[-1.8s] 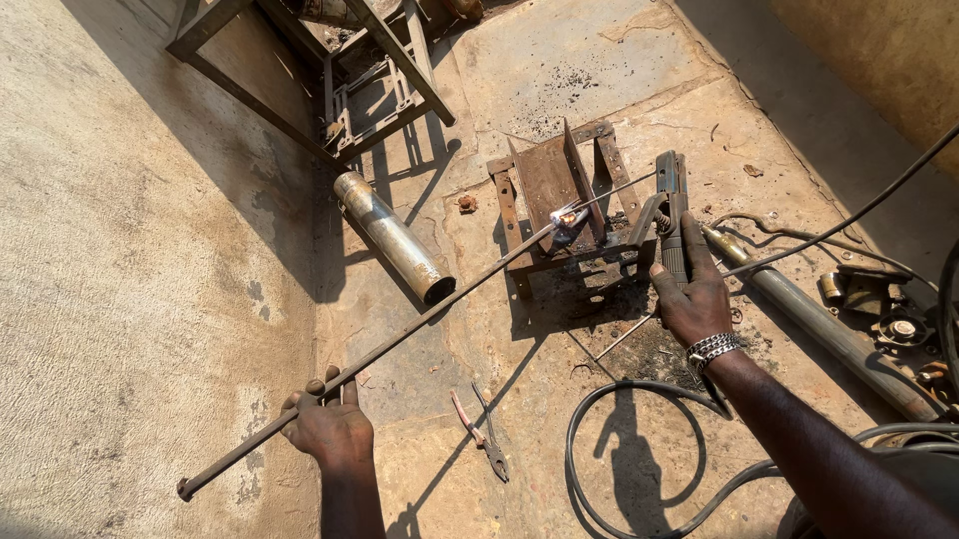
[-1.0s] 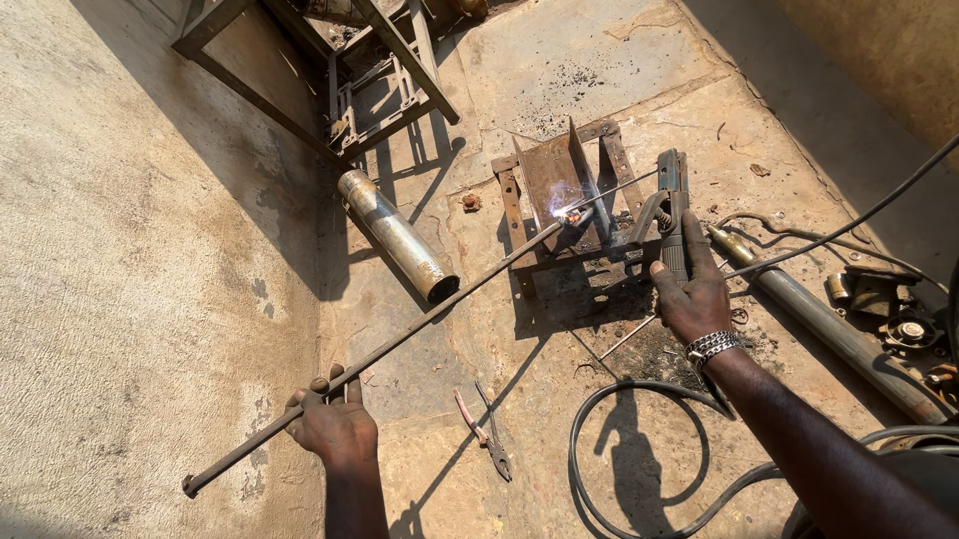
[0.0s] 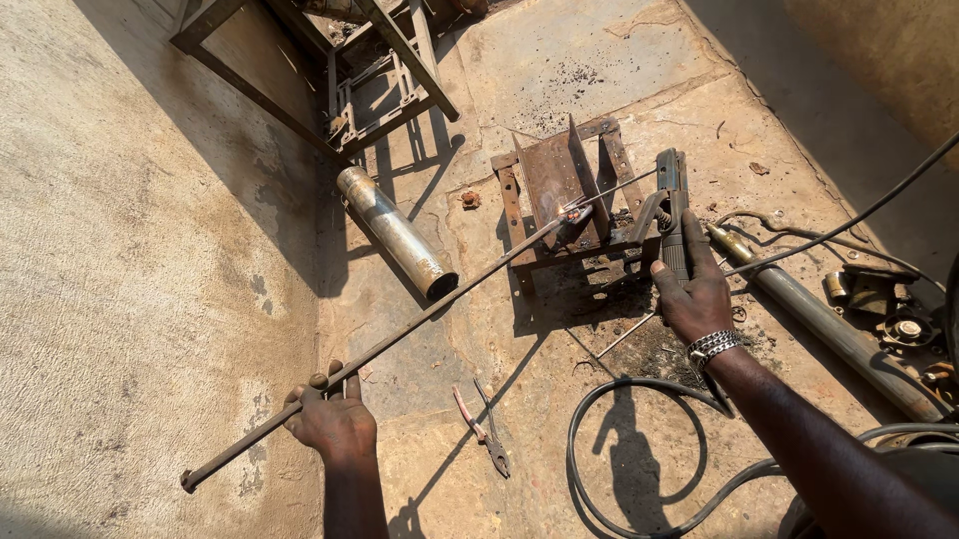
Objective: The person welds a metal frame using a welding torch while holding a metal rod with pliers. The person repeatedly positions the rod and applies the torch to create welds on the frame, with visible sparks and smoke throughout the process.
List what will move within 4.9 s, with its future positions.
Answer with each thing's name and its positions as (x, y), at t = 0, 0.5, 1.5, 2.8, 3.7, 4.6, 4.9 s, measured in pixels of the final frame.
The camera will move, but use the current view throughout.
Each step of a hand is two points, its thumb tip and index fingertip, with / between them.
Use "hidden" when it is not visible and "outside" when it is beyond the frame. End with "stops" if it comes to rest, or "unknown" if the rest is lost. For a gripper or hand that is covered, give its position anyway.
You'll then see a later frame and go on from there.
welding electrode holder with electrode: (674, 219) (671, 220) (668, 225) (674, 222) (671, 224) (726, 217) (745, 224)
right hand: (649, 261)/(689, 201) (646, 263)/(686, 201) (648, 272)/(685, 209) (650, 263)/(689, 201) (648, 268)/(686, 203) (701, 250)/(761, 198) (720, 257)/(776, 204)

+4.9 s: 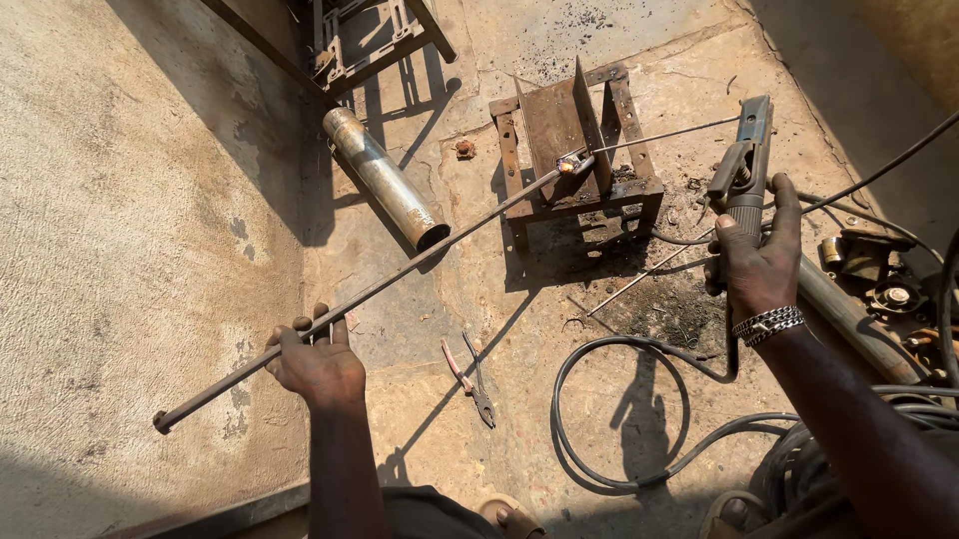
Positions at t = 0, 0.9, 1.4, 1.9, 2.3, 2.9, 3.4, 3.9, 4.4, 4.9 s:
long metal rod with hooked end: (366, 293) (361, 291) (355, 286) (345, 284) (334, 292) (330, 293) (322, 296) (311, 294) (322, 294) (328, 301)
welding electrode holder with electrode: (746, 184) (769, 190) (774, 190) (786, 190) (777, 191) (765, 195) (762, 195) (755, 196) (713, 174) (663, 169)
left hand: (277, 326)/(278, 331) (263, 338)/(268, 340) (270, 318)/(257, 317) (257, 313)/(229, 312) (237, 329)/(196, 330) (240, 324)/(206, 324) (251, 312)/(199, 318) (256, 308)/(224, 323) (265, 317)/(230, 326) (290, 320)/(254, 329)
right hand: (718, 218)/(780, 165) (745, 241)/(790, 190) (749, 238)/(790, 189) (760, 237)/(801, 196) (752, 240)/(794, 197) (742, 241)/(783, 197) (739, 241)/(782, 192) (731, 241)/(771, 190) (692, 227)/(737, 162) (641, 212)/(682, 140)

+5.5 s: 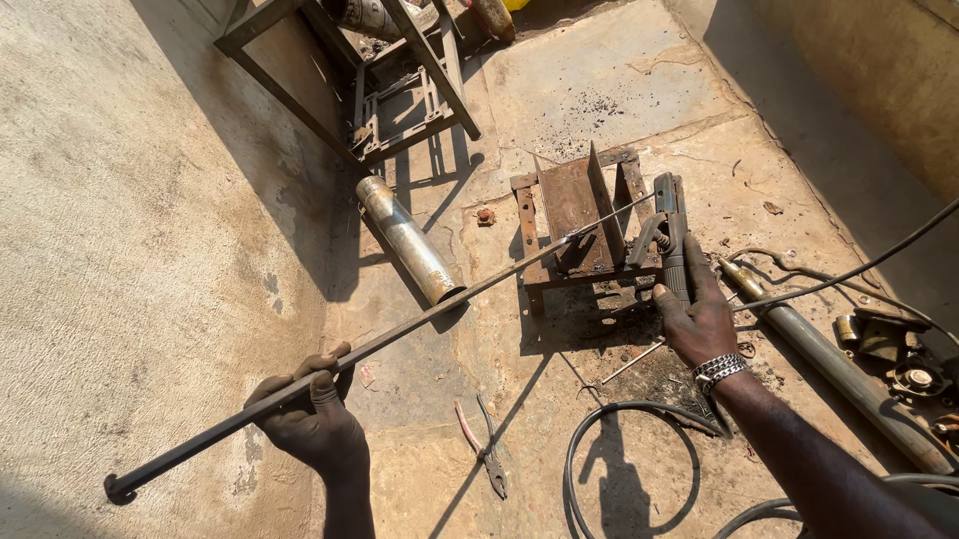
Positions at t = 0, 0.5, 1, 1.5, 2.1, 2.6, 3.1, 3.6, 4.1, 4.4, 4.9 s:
welding electrode holder with electrode: (673, 243) (672, 240) (673, 238) (674, 239) (674, 242) (669, 244) (667, 245) (673, 242) (713, 243) (758, 279) (773, 302)
right hand: (654, 287)/(690, 226) (658, 292)/(691, 232) (655, 281)/(691, 221) (654, 282)/(693, 221) (657, 287)/(693, 227) (652, 289)/(687, 228) (651, 290)/(685, 229) (653, 281)/(691, 218) (690, 288)/(746, 233) (740, 318)/(763, 278) (766, 330)/(761, 304)

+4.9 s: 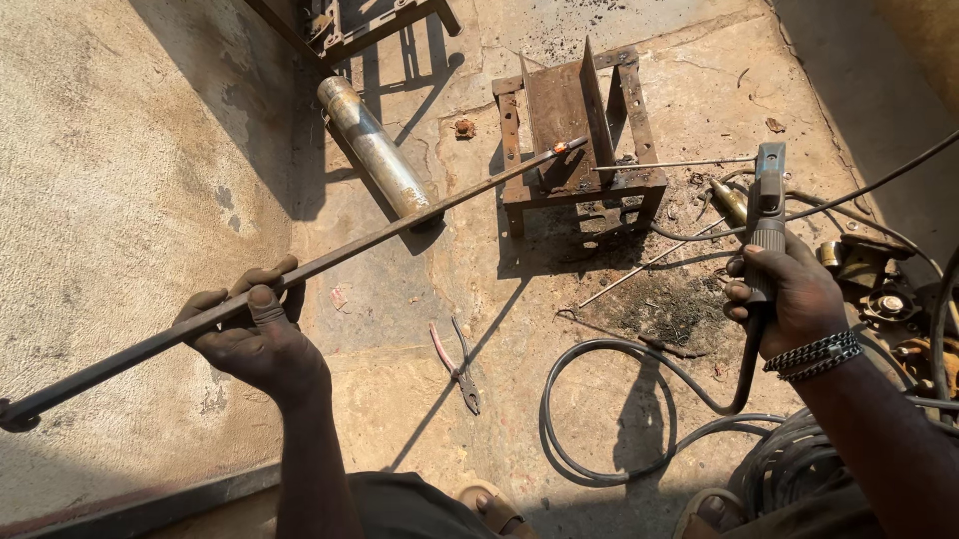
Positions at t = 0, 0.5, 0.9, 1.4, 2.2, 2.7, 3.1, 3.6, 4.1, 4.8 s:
long metal rod with hooked end: (301, 274) (302, 277) (293, 287) (355, 257) (364, 252) (305, 283) (311, 279) (311, 276) (311, 270) (318, 268)
welding electrode holder with electrode: (766, 223) (766, 223) (744, 220) (727, 236) (710, 248) (720, 247) (726, 252) stops
left hand: (257, 282)/(224, 297) (259, 289)/(219, 292) (264, 289)/(223, 294) (272, 267)/(283, 280) (272, 265)/(273, 274) (273, 286)/(227, 289) (272, 289)/(224, 291) (261, 278)/(213, 286) (269, 278)/(213, 284) (273, 284)/(222, 289)
right hand: (755, 253)/(752, 225) (756, 249)/(754, 222) (728, 256)/(744, 221) (712, 270)/(736, 234) (696, 282)/(722, 249) (712, 280)/(727, 246) (720, 283)/(730, 245) (718, 287)/(724, 248) (718, 289)/(728, 251) (720, 279)/(734, 240)

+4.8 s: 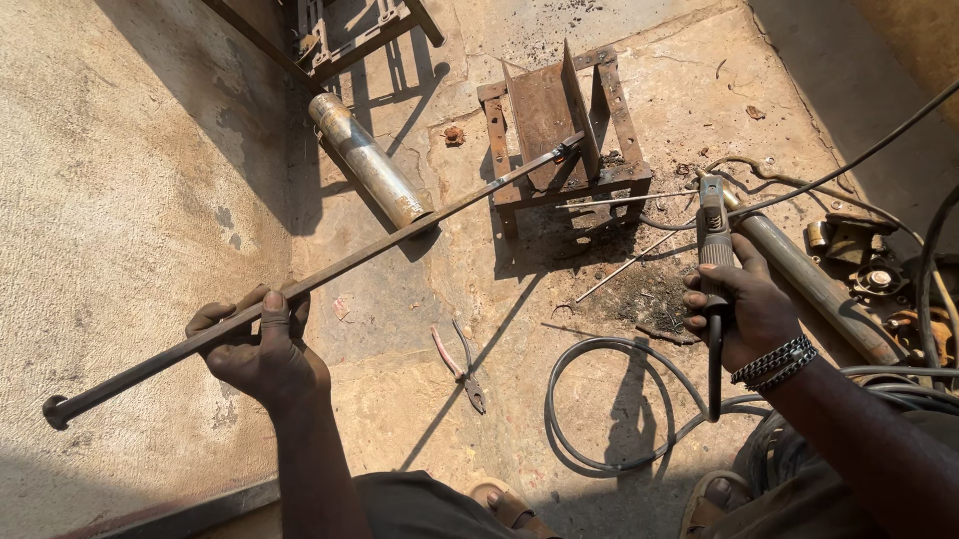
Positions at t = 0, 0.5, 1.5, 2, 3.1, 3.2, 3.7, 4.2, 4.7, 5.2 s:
welding electrode holder with electrode: (715, 240) (710, 148) (662, 153) (648, 153) stops
left hand: (273, 296)/(224, 304) (273, 297)/(228, 305) (281, 298)/(235, 309) (280, 297)/(234, 308) (287, 295)/(242, 306) stops
right hand: (709, 267)/(721, 228) (681, 207)/(730, 134) (643, 211)/(678, 132) (632, 209)/(665, 132) (628, 211)/(665, 135) (629, 211)/(666, 136) (634, 210)/(668, 135) (636, 209)/(672, 133) (634, 208)/(670, 130) (630, 207)/(664, 130)

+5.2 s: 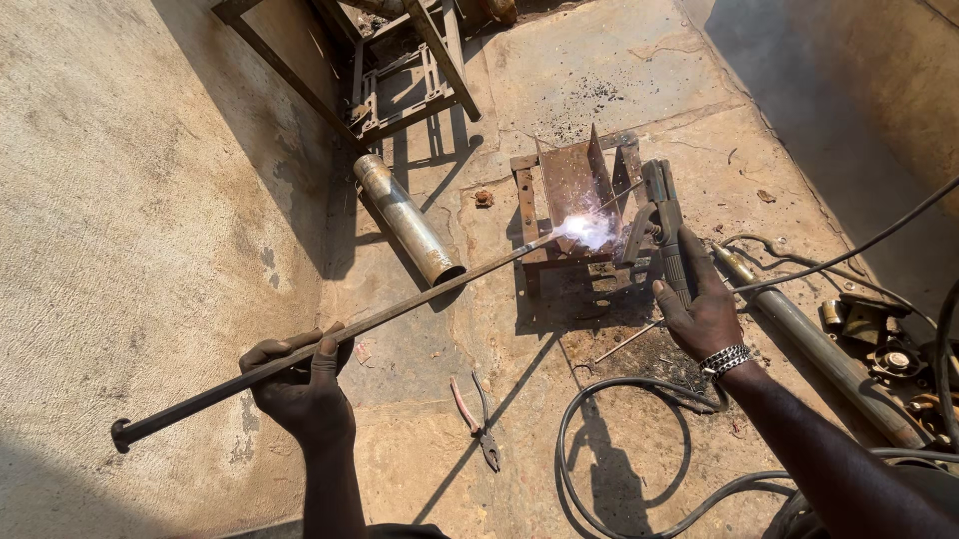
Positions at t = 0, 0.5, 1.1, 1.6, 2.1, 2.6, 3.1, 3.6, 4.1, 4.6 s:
long metal rod with hooked end: (354, 329) (356, 333) (354, 331) (357, 331) (357, 331) (356, 336) (361, 329) (352, 331) (349, 323) (381, 325)
welding electrode holder with electrode: (667, 229) (666, 232) (672, 229) (676, 229) (669, 230) (678, 232) (762, 237) (761, 245) (766, 251) (715, 249)
left hand: (328, 339)/(287, 345) (329, 341)/(288, 347) (329, 340)/(286, 345) (331, 340)/(288, 346) (330, 342)/(289, 347) (332, 346)/(290, 353) (309, 346)/(268, 352) (306, 345)/(262, 353) (313, 338)/(259, 340) (300, 349)/(261, 349)
right hand: (651, 281)/(683, 214) (650, 285)/(682, 220) (655, 281)/(688, 215) (660, 280)/(695, 217) (651, 282)/(684, 218) (655, 279)/(697, 212) (726, 280)/(787, 230) (730, 292)/(781, 238) (735, 298)/(785, 244) (688, 292)/(734, 233)

